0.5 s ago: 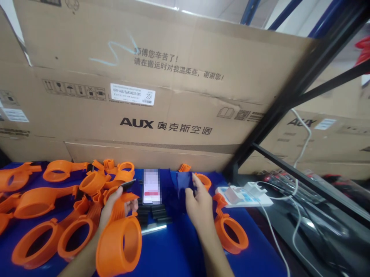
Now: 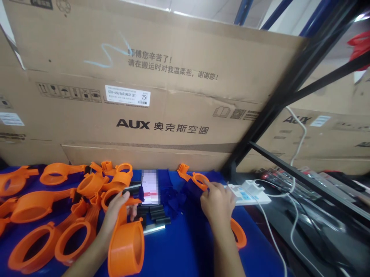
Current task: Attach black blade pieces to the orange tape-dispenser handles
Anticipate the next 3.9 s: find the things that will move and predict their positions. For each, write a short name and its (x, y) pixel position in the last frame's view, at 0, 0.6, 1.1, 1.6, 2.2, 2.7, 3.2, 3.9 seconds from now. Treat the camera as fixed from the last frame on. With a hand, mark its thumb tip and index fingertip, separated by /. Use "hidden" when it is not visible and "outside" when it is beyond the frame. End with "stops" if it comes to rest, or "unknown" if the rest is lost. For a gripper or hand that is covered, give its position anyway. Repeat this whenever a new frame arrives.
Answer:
orange tape-dispenser handle: (125, 239) (143, 246) (141, 245) (143, 246) (133, 251) (130, 249) (136, 251) hidden
small blue plastic clip: (141, 192) (151, 202) (148, 201) (148, 201) (147, 205) (167, 192) hidden hidden
black roller: (132, 190) (142, 202) (138, 201) (137, 202) (137, 204) (138, 204) (141, 207) (155, 209)
left hand: (132, 190)/(135, 202) (144, 202)/(144, 207) (141, 199)/(142, 206) (146, 202)/(146, 201) (142, 199)/(144, 203) (143, 201)/(145, 201) (147, 204)/(147, 201) unknown
right hand: (208, 188)/(202, 180) (152, 208)/(149, 190) (150, 209)/(147, 188) (153, 212)/(146, 190) (147, 212)/(145, 191) (167, 192)/(164, 197) (160, 202)/(156, 190) (161, 210)/(157, 207)

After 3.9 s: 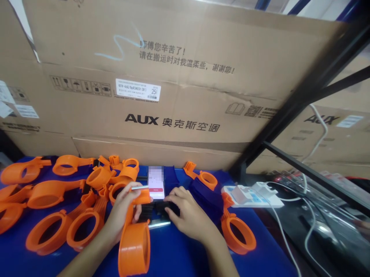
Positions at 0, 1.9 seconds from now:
right hand: (167, 207)/(164, 204) (149, 227)/(149, 230)

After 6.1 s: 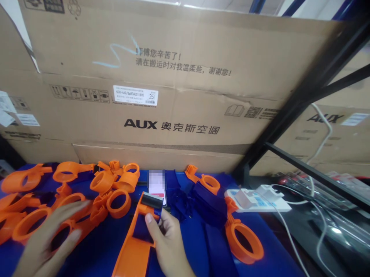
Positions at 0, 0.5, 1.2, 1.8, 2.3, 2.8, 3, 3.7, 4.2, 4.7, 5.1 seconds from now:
orange tape-dispenser handle: (134, 248) (146, 236) (142, 244) (141, 240) (131, 241) (139, 249) (140, 251) (151, 248) (147, 250) (145, 249) (148, 251)
blue plastic side plate: (145, 229) (150, 210) (148, 215) (148, 212) (177, 197) (203, 195) (205, 199) (207, 206) stops
small blue plastic clip: hidden (157, 189) (155, 195) (150, 191) (146, 193) (154, 199) (155, 200) (157, 203) (157, 204) (153, 199) (154, 201)
black roller: (152, 202) (147, 188) (146, 195) (140, 190) (138, 189) (145, 198) (147, 200) (148, 201) (148, 202) (143, 200) (143, 201)
left hand: (80, 226)/(85, 201) (149, 190)/(150, 186) (147, 193)/(150, 183) (140, 189)/(143, 185) (138, 188)/(143, 191) (147, 196)/(147, 197) (148, 197)/(148, 199) (153, 200)/(153, 196) (154, 202)/(153, 200) (151, 197)/(148, 201) (152, 200)/(150, 200)
right hand: (147, 213)/(142, 207) (156, 202)/(155, 206) (156, 206)/(156, 220) (154, 204)/(153, 214) (185, 190)/(181, 180) (214, 187)/(212, 185) (213, 185)/(210, 184) (160, 211)/(157, 191) (159, 212)/(154, 193) stops

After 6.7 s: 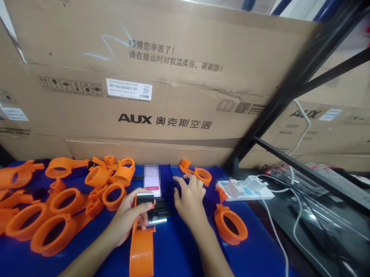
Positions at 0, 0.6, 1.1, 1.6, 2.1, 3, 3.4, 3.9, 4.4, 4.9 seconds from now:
orange tape-dispenser handle: (141, 246) (121, 223) (119, 228) (130, 244) (113, 224) (126, 217) (143, 211) (110, 252) (104, 242) (82, 226)
orange tape-dispenser handle: (62, 167) (62, 167) (62, 167) (62, 167) (62, 167) (62, 167) (62, 167) (62, 167) (59, 176) (52, 197)
black roller: (145, 200) (164, 184) (144, 204) hidden hidden hidden hidden hidden hidden hidden
thin metal blade: (145, 195) (127, 176) (128, 178) (148, 194) (168, 183) hidden hidden hidden hidden hidden
left hand: (153, 202)/(151, 197) (125, 175)/(134, 180) (127, 177)/(134, 179) (146, 193)/(146, 190) (119, 177)/(124, 176) (113, 176)/(122, 174) (116, 185)/(125, 171) (61, 172)/(57, 157) unknown
right hand: (177, 187)/(173, 177) (167, 190)/(164, 184) (148, 209)/(148, 207) (152, 196)/(149, 193) (169, 186)/(168, 188) (143, 222)/(139, 197) (154, 212)/(150, 188) (120, 242)/(119, 231) (110, 252)/(117, 221) (146, 211)/(144, 190)

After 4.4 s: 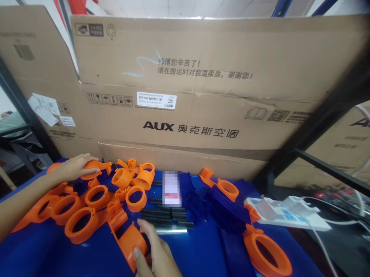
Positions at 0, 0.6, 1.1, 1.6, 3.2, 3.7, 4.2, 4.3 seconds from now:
orange tape-dispenser handle: (129, 240) (114, 220) stops
orange tape-dispenser handle: (96, 173) (97, 190) (173, 231) (176, 230) (166, 236) (165, 236) (166, 246) (166, 247)
blue plastic side plate: hidden (127, 187) (177, 205) (177, 204) (167, 209) (194, 198) (223, 199) (223, 200)
small blue plastic clip: hidden hidden (191, 186) (190, 185) (169, 192) (168, 192) (178, 201) (178, 201)
black roller: hidden (135, 161) (180, 183) (178, 182) (157, 191) (158, 189) (168, 199) (169, 200)
right hand: (133, 252)/(138, 222) (170, 217)/(167, 196) (183, 201)/(182, 206) (183, 200)/(177, 200) (174, 206)/(165, 204) (203, 195)/(199, 182) (239, 198)/(228, 188) (240, 199)/(231, 190)

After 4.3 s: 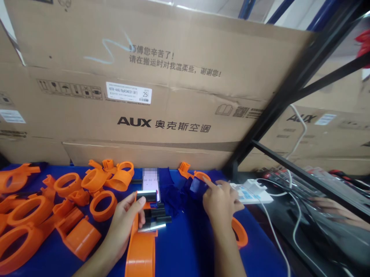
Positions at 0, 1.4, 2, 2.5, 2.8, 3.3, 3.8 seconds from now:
orange tape-dispenser handle: (140, 249) (147, 248) stops
left hand: (146, 194)/(146, 204) (148, 196)/(149, 199) (148, 190)/(150, 192) (149, 196)/(148, 201) (151, 197)/(150, 200) stops
right hand: (211, 187)/(204, 179) (155, 207)/(150, 187) (157, 210)/(151, 187) (157, 212)/(150, 190) (158, 209)/(150, 191) (158, 211)/(151, 191) (156, 209)/(151, 186)

